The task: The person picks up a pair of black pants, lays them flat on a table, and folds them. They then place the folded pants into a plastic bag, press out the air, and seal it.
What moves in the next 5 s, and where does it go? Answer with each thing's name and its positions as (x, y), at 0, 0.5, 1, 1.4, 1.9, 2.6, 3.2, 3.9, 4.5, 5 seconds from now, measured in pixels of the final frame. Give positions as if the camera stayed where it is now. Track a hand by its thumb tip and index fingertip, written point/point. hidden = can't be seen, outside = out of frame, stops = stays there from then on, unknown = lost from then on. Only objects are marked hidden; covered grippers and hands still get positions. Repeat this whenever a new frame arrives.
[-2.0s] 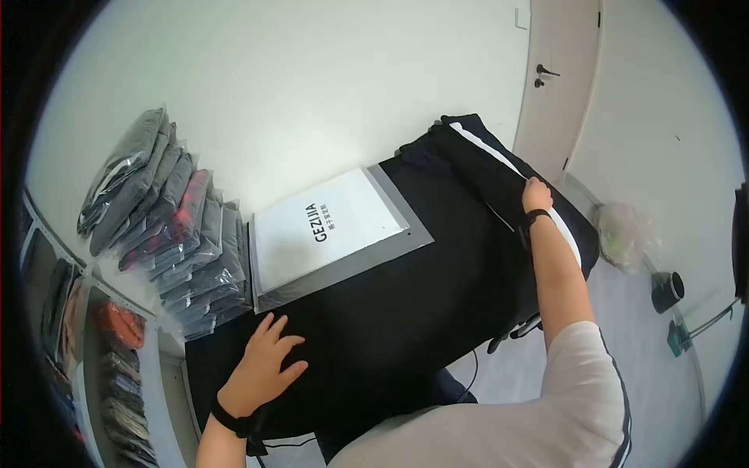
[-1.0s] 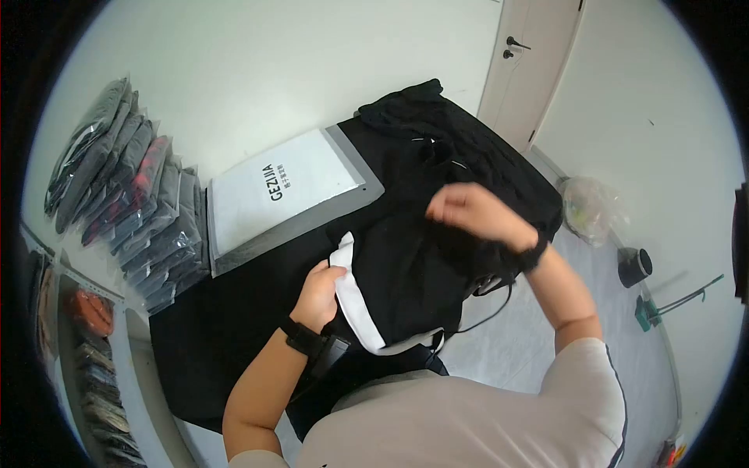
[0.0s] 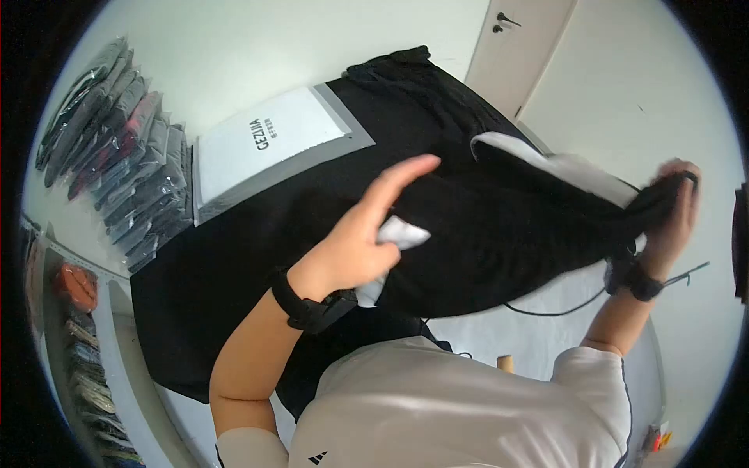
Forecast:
black pants with white side stripes: (497, 234) (571, 311) (587, 293) (575, 278) (584, 285) (603, 268) (561, 267) (576, 269) (592, 271) (587, 280)
left hand: (388, 248)/(430, 166) (526, 308)/(565, 263) (527, 180)/(549, 158) (533, 174)/(540, 157) (546, 187)/(536, 159) (594, 124)/(593, 116) (563, 161)/(546, 144) (628, 217)/(599, 205) (621, 194)/(607, 182) (609, 208)/(594, 187)
right hand: (682, 180)/(673, 166) (721, 247)/(721, 227) (684, 279)/(693, 246) (668, 267)/(676, 238) (663, 275)/(672, 272) (695, 270)/(689, 257) (651, 239)/(643, 237) (604, 230)/(614, 204) (618, 248)/(632, 239) (635, 254)/(644, 258)

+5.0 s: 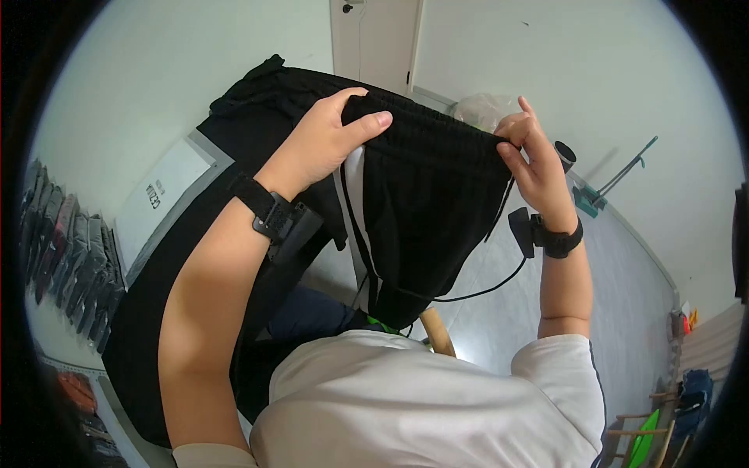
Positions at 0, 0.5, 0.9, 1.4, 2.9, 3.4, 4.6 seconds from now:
black pants with white side stripes: (421, 211) (430, 204) (404, 213) (426, 206) (396, 207) (408, 204) (372, 199)
left hand: (388, 117)/(381, 105) (418, 123)/(415, 110) (389, 167)/(424, 89) (400, 163)/(411, 121) (408, 157)/(423, 136) (385, 138)/(395, 117) (290, 71)/(286, 32)
right hand: (494, 152)/(508, 151) (494, 164)/(476, 141) (406, 157)/(408, 141) (483, 216)/(477, 177) (389, 270)/(378, 272) (454, 256)/(462, 264) (464, 244)/(490, 220)

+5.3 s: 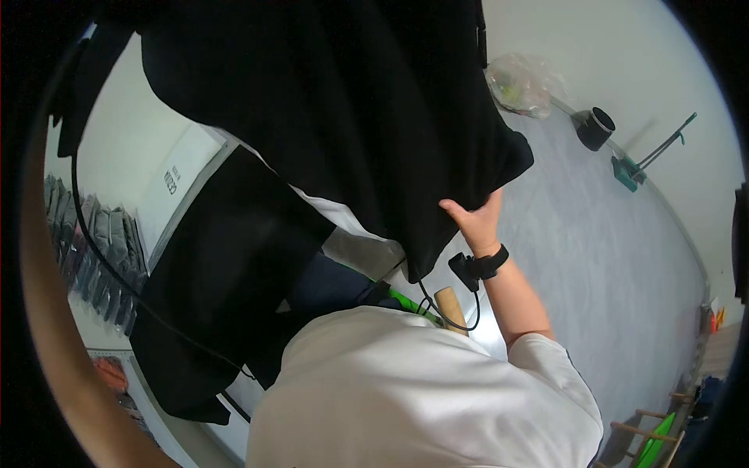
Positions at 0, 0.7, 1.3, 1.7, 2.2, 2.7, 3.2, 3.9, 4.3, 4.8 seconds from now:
black pants with white side stripes: (339, 111) (284, 83) (174, 218) (148, 275) (181, 269) (183, 245) (216, 212) (226, 211) (222, 209) (219, 208)
right hand: (447, 193)/(474, 162) (435, 209)/(436, 195) unknown

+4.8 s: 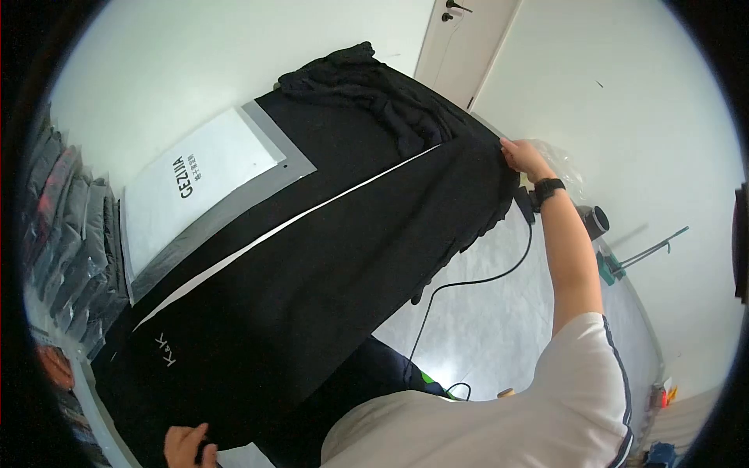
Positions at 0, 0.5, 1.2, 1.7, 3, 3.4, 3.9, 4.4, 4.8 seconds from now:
black pants with white side stripes: (310, 287) (321, 285) (267, 325) (256, 335) (235, 396) (248, 377) (250, 373) (247, 381) (228, 388)
left hand: (209, 444)/(203, 427) (175, 425)/(157, 390) (185, 419)/(158, 387) (226, 446)/(200, 420) (262, 446)/(262, 434) (250, 450)/(251, 438) (268, 458)/(271, 458) (266, 455)/(267, 455) (269, 457)/(258, 453)
right hand: (498, 140)/(500, 153) (504, 161)/(510, 164) (477, 131)/(487, 122) (500, 132)/(505, 119) (297, 442)/(283, 445) (376, 314)/(354, 309) (413, 261)/(389, 245) (388, 311)/(354, 298) (294, 398)/(272, 399)

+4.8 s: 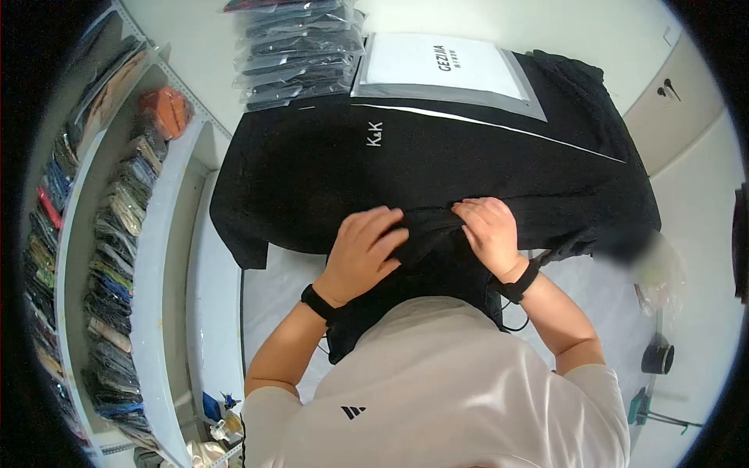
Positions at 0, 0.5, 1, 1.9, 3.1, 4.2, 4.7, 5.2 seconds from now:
black pants with white side stripes: (433, 175) (432, 173) (449, 174) (468, 185) (465, 169) (446, 168) (431, 172) (428, 172)
left hand: (390, 258)/(401, 237) (392, 189)/(384, 178) (419, 194)/(416, 168) unknown
right hand: (463, 226)/(456, 208) (478, 210)/(478, 192) (476, 178)/(486, 182) (653, 206)/(647, 215) (566, 180)/(560, 166) (567, 157)/(567, 140) (509, 193)/(516, 166) (592, 197)/(606, 205)

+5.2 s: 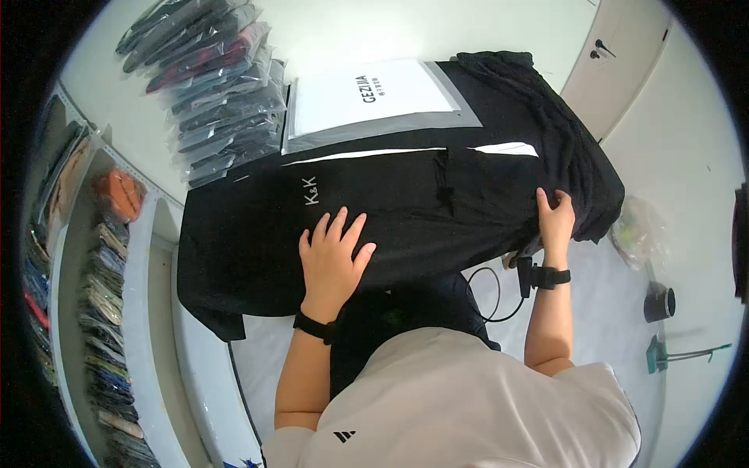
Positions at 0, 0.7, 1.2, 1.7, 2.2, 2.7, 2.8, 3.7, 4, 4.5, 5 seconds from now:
black pants with white side stripes: (369, 216) (369, 216) (322, 217) (320, 219) (379, 216) (379, 216) (378, 218) (392, 212) (433, 210) (442, 208) (448, 203)
left hand: (370, 247)/(361, 217) (368, 247)/(359, 217) (366, 253)/(357, 232) (367, 249)/(354, 225) (368, 247)/(356, 216) unknown
right hand: (543, 191)/(561, 193) (518, 180)/(514, 175) (376, 239)/(343, 204) (383, 200)/(376, 181) (531, 195)/(522, 194) (466, 183)/(476, 154) (476, 173)/(479, 155) (490, 177)/(497, 162) (640, 129)/(626, 125) (604, 148)/(608, 140) (578, 138)/(582, 133)

